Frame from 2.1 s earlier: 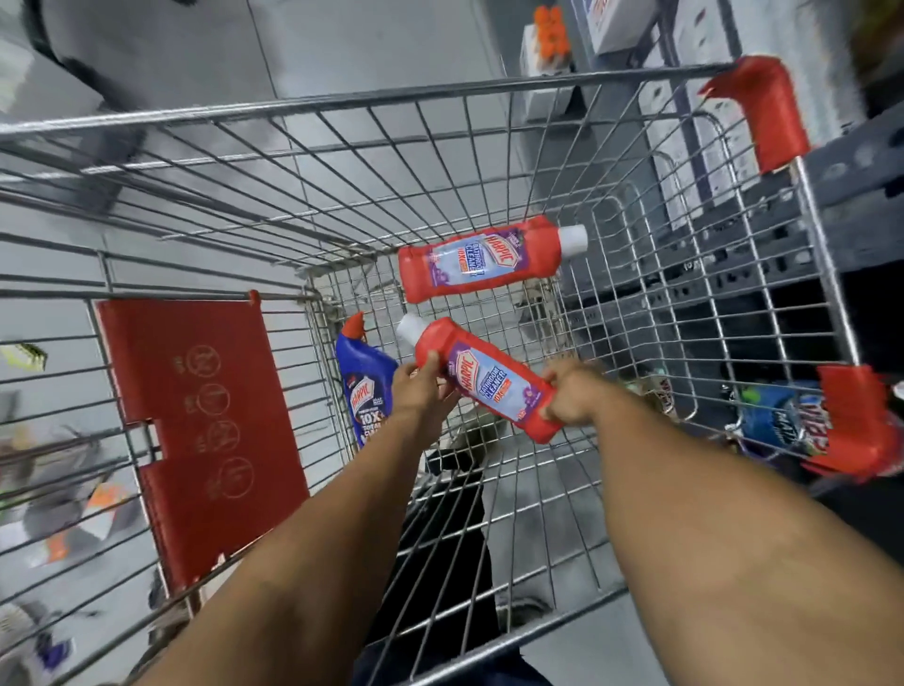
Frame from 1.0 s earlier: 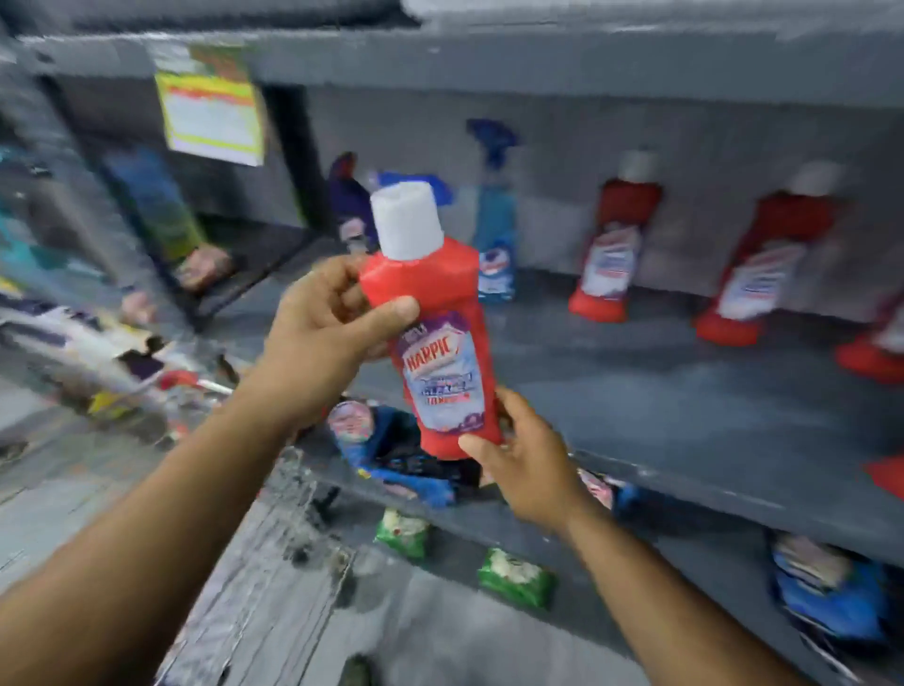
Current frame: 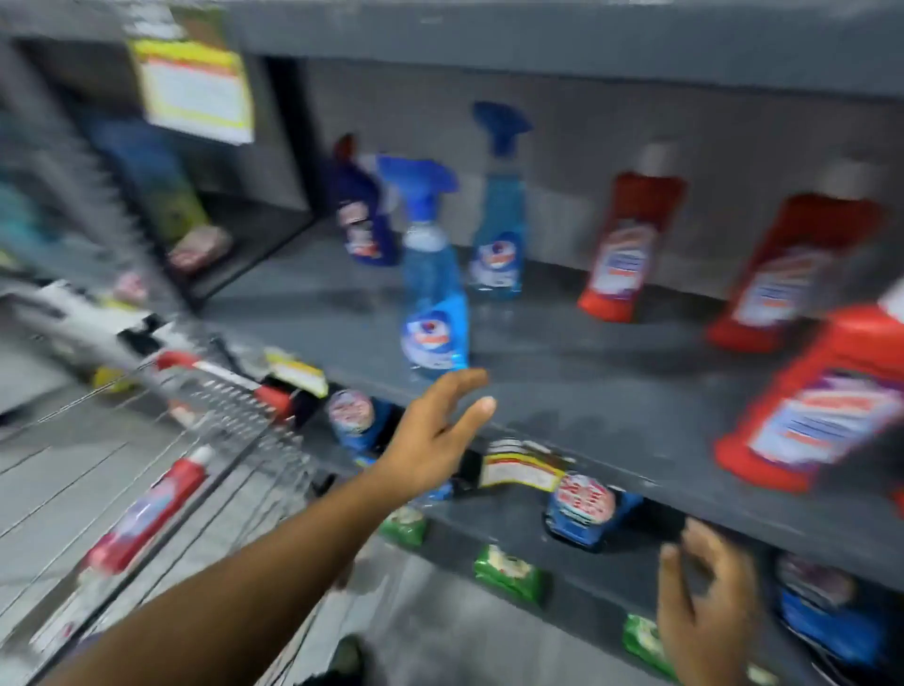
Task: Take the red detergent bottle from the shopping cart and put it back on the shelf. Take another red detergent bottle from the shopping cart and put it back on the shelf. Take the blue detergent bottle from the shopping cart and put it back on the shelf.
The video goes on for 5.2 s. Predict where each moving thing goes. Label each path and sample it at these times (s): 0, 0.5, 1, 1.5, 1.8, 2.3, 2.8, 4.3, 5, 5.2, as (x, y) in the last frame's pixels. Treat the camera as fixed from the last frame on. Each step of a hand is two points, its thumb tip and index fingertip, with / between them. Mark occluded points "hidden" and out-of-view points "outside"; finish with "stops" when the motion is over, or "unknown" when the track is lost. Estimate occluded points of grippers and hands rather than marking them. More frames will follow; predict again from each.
red Harpic bottle with white cap: (145, 512) (145, 512) (138, 519) (152, 518) (131, 505) (108, 361) (467, 352) hidden hidden hidden
left hand: (487, 405)/(487, 384) outside (41, 587)/(41, 591) (82, 566)/(91, 560) (71, 580)/(69, 578) (135, 499)/(126, 463) (463, 464)/(462, 412) outside (42, 647)/(36, 667) (51, 638)/(45, 663)
right hand: (665, 542)/(672, 521) (192, 451)/(178, 437) (148, 490)/(159, 490) (155, 478)/(170, 486) (105, 458)/(132, 449) (37, 299)/(30, 274) (456, 305)/(470, 240) (34, 526)/(36, 509) outside/(113, 680) outside

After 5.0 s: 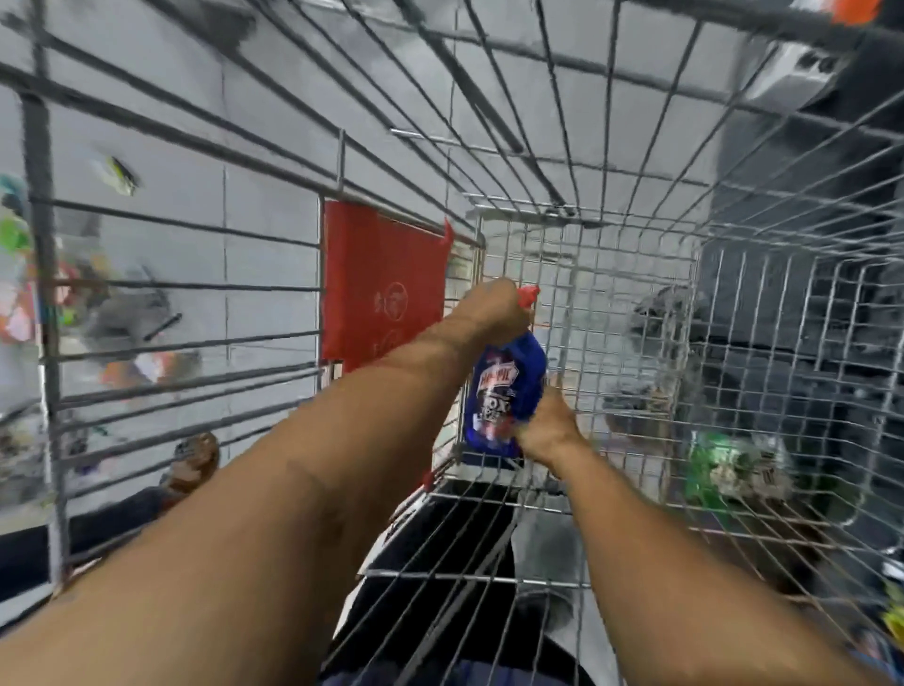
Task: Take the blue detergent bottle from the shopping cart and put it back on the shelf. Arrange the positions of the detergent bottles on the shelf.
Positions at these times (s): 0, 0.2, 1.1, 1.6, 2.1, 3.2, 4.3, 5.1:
blue Harpic bottle with orange-red cap: (504, 385) (507, 389) outside hidden hidden hidden hidden hidden
left hand: (530, 307)/(511, 314) (541, 310)/(514, 309) outside unknown
right hand: (493, 427)/(522, 391) (492, 430)/(514, 403) outside unknown

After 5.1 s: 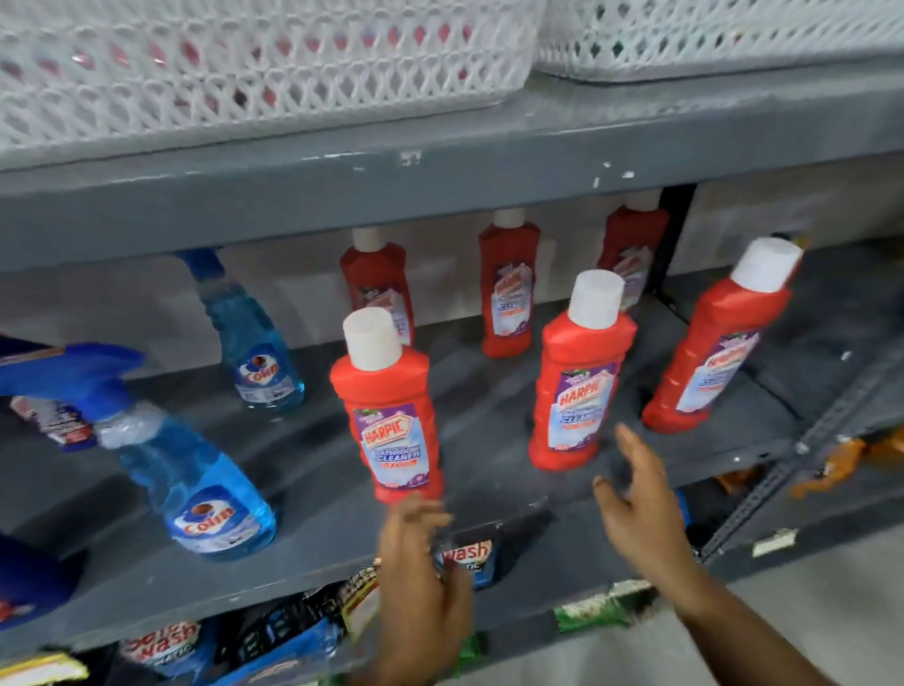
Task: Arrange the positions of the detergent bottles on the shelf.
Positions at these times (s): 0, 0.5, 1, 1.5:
red Harpic bottle with white cap: (720, 345) (720, 345) (703, 351) (718, 347)
left hand: (442, 564)/(449, 508) (553, 505)/(515, 435) (702, 462)/(686, 391) (661, 492)/(644, 421)
right hand: (598, 481)/(613, 431) (587, 493)/(591, 429) (710, 435)/(689, 391) (762, 408)/(771, 360)

